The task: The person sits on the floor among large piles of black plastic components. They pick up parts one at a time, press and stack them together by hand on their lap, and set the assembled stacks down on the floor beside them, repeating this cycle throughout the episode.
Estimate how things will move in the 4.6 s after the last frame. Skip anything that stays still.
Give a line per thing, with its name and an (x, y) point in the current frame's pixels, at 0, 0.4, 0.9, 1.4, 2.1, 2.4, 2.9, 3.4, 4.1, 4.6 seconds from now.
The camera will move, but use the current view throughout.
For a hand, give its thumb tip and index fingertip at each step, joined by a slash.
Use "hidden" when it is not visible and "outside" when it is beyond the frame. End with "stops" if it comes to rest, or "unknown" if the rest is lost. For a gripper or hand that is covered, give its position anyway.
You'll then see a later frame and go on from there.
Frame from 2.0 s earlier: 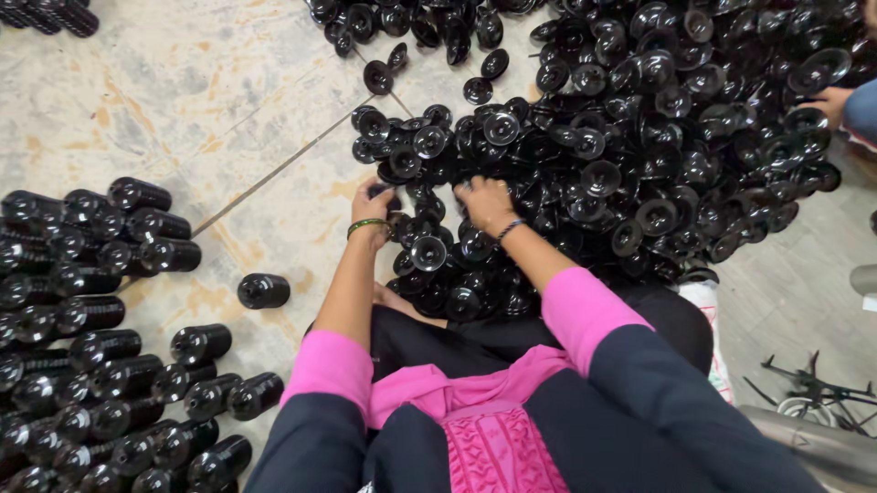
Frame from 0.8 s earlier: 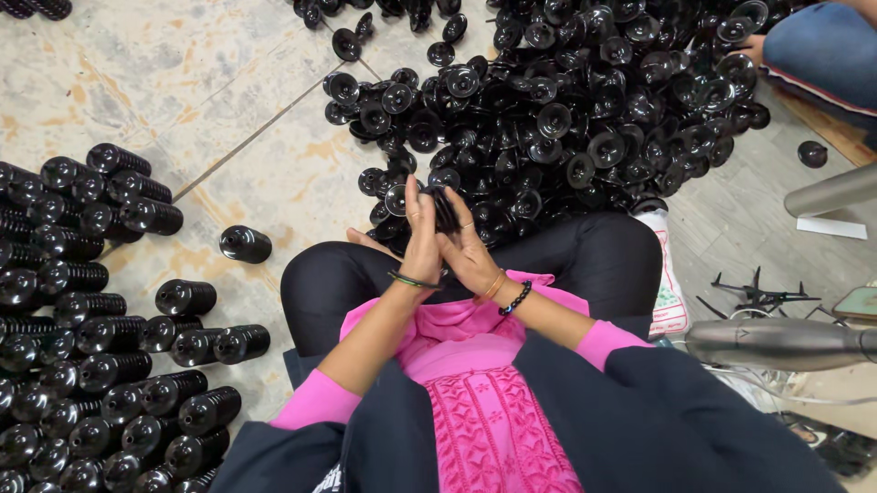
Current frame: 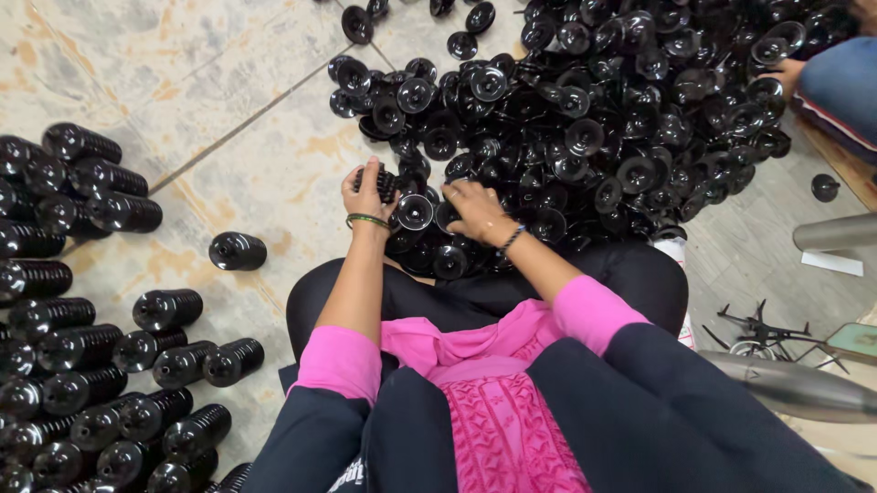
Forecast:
stack of black plastic discs: (375, 183) (418, 198) (429, 206) (403, 190) (431, 207) (427, 192) (408, 194) (429, 203) (397, 180) (419, 191)
left hand: (373, 156)/(362, 164) (424, 176)/(419, 175) (437, 187)/(438, 178) (410, 168)/(402, 166) (435, 186)/(435, 180) (446, 200)/(437, 170) (415, 172)/(409, 165) (437, 193)/(434, 180) (397, 159)/(386, 158) (426, 178)/(418, 168)
right hand: (448, 223)/(444, 186) (476, 182)/(482, 179) (448, 192)/(444, 174) (445, 181)/(445, 139) (456, 202)/(439, 179) (452, 182)/(445, 183) (460, 188)/(464, 181) (462, 201)/(451, 184) (425, 145)/(429, 129) (451, 187)/(438, 169)

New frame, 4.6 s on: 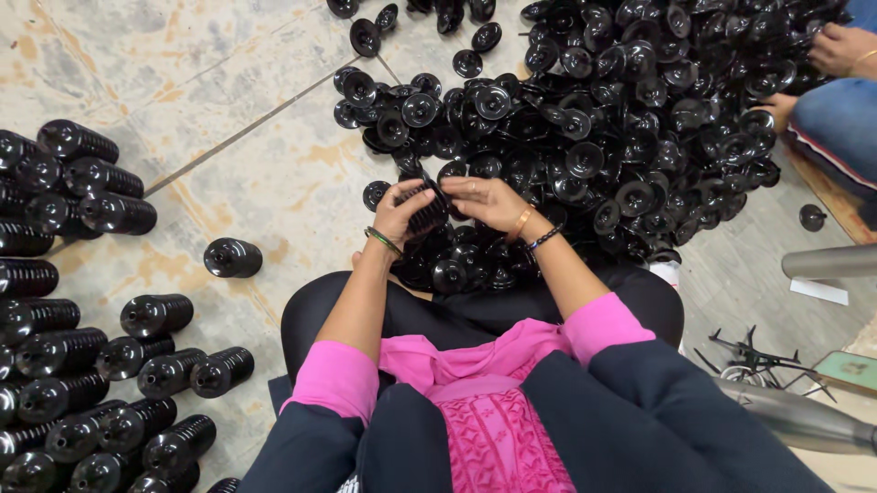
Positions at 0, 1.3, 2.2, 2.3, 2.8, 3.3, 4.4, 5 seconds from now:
stack of black plastic discs: (422, 207) (440, 217) (442, 256) (429, 266) (282, 289) (266, 290) stops
left hand: (430, 194)/(423, 183) (437, 204)/(438, 192) (455, 288)/(443, 234) (444, 295)/(428, 240) (305, 282)/(263, 263) (286, 331)/(261, 324) (423, 209)/(453, 215) (444, 222)/(435, 213)
right hand: (455, 205)/(442, 186) (479, 203)/(469, 188) (464, 242)/(464, 235) (445, 260)/(439, 244) (584, 200)/(597, 180) (541, 190)/(538, 184) (460, 247)/(457, 238) (502, 222)/(501, 208)

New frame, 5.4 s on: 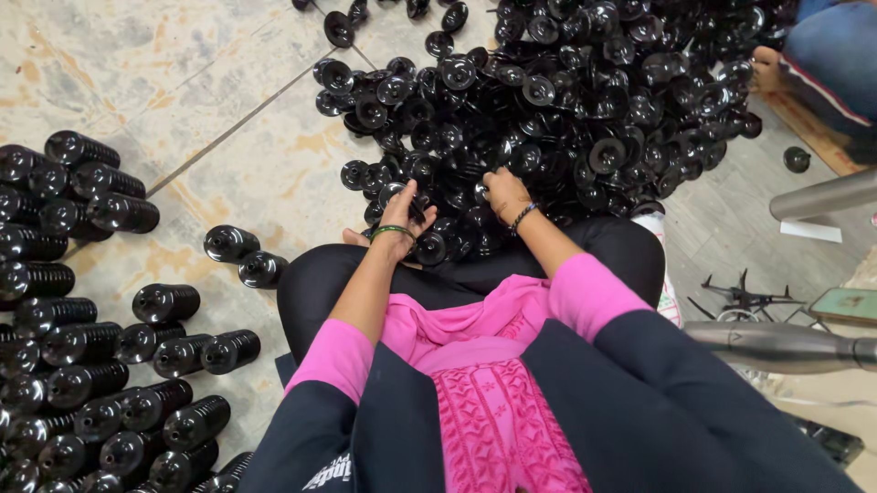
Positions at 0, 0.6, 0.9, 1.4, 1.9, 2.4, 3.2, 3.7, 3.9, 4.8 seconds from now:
stack of black plastic discs: (414, 211) (443, 228) (421, 209) (431, 215) (447, 229) (422, 211) (441, 217) (414, 204) (415, 205) (427, 211)
left hand: (413, 178)/(416, 186) (451, 213)/(452, 203) (425, 185)/(425, 183) (431, 187)/(438, 189) (465, 235)/(459, 216) (435, 195)/(428, 199) (448, 202)/(446, 198) (423, 184)/(413, 185) (420, 184)/(415, 187) (438, 197)/(431, 193)
right hand: (482, 191)/(484, 180) (455, 221)/(452, 220) (496, 192)/(496, 175) (440, 222)/(436, 198) (464, 237)/(456, 239) (483, 212)/(486, 200) (465, 225)/(461, 217) (464, 273)/(451, 242) (472, 236)/(470, 212) (500, 193)/(508, 172)

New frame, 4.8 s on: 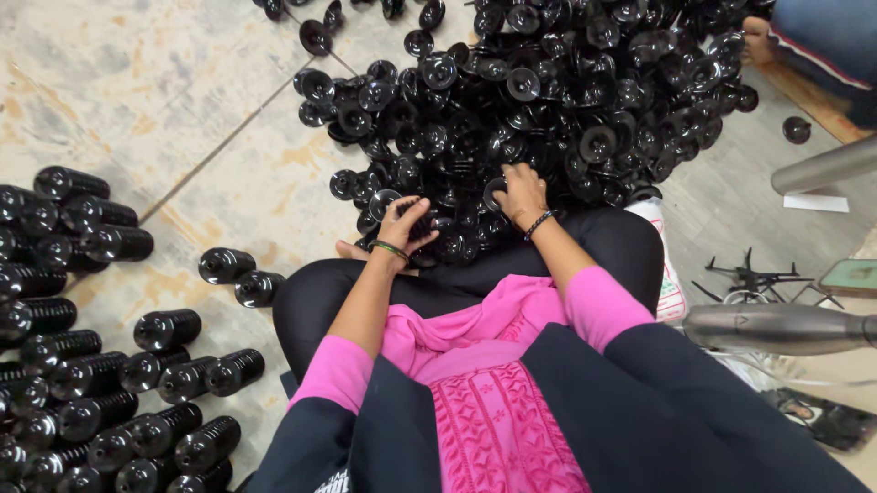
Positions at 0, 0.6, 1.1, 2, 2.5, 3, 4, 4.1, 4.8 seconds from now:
left hand: (425, 205)/(418, 200) (419, 199)/(421, 199) (425, 204)/(410, 194) (445, 222)/(431, 199) (409, 195)/(392, 192) (422, 202)/(414, 197) (428, 206)/(418, 197) (428, 206)/(419, 198) (434, 217)/(424, 198)
right hand: (489, 194)/(495, 171) (439, 222)/(432, 205) (455, 217)/(444, 194) (458, 219)/(452, 213) (429, 251)/(431, 237) (453, 204)/(456, 195) (464, 199)/(470, 190) (452, 212)/(455, 197) (468, 219)/(462, 205)

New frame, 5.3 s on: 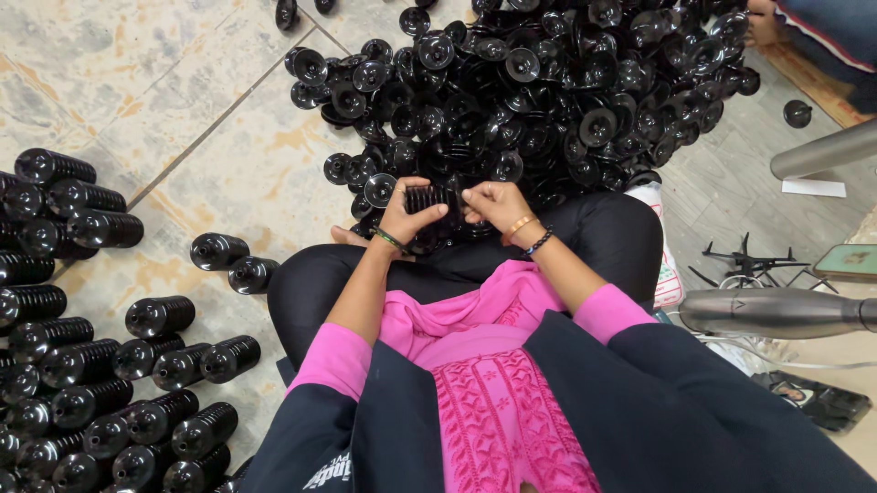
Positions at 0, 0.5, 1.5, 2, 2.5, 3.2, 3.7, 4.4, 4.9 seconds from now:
stack of black plastic discs: (428, 200) (419, 190) (421, 192) (424, 193) (446, 238) (272, 337) (249, 336) stops
left hand: (443, 208)/(427, 182) (425, 189)/(411, 173) (413, 183)/(410, 173) (429, 196)/(416, 179) (457, 267)/(444, 212) (298, 331)/(249, 339) (278, 311)/(215, 352) (361, 227)/(334, 213) (407, 192)/(399, 193)
right hand: (466, 192)/(463, 197) (458, 179)/(453, 186) (456, 180)/(451, 170) (460, 191)/(453, 179) (460, 213)/(453, 207) (642, 131)/(661, 127) (561, 140)/(588, 121) (518, 155)/(522, 144) (503, 197)/(507, 187)

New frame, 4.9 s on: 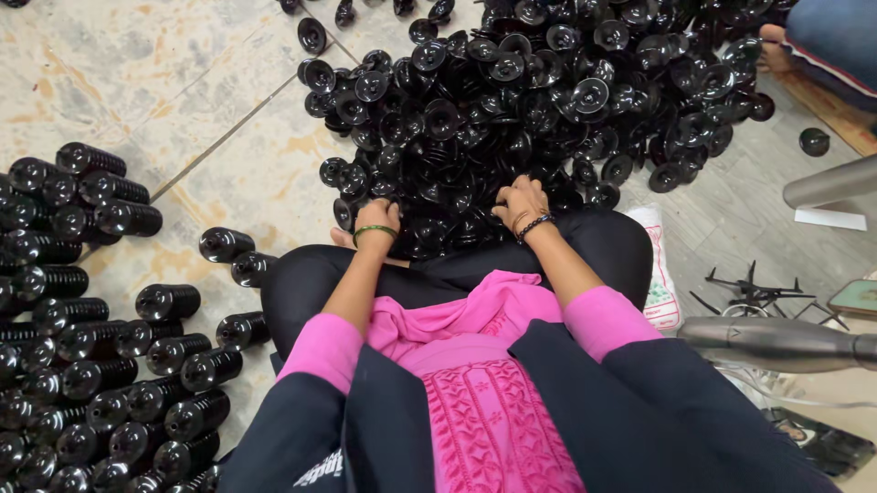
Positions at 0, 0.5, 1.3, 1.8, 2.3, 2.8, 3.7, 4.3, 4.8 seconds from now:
stack of black plastic discs: hidden (400, 216) (418, 211) (439, 215) (430, 204) (423, 217) (430, 223) (400, 221) (413, 215)
left hand: (400, 198)/(393, 199) (393, 200)/(403, 207) (413, 210)/(418, 207) (384, 193)/(358, 179) (375, 180)/(371, 176) (405, 215)/(415, 210) (428, 224)/(424, 216) (400, 187)/(405, 195) (410, 190)/(420, 196)
right hand: (494, 209)/(498, 199) (484, 206)/(480, 188) (430, 209)/(425, 195) (442, 206)/(444, 201) (444, 202)/(442, 195) (439, 207)/(438, 204) (440, 209)/(433, 207) (453, 178)/(467, 161) (428, 217)/(426, 203)

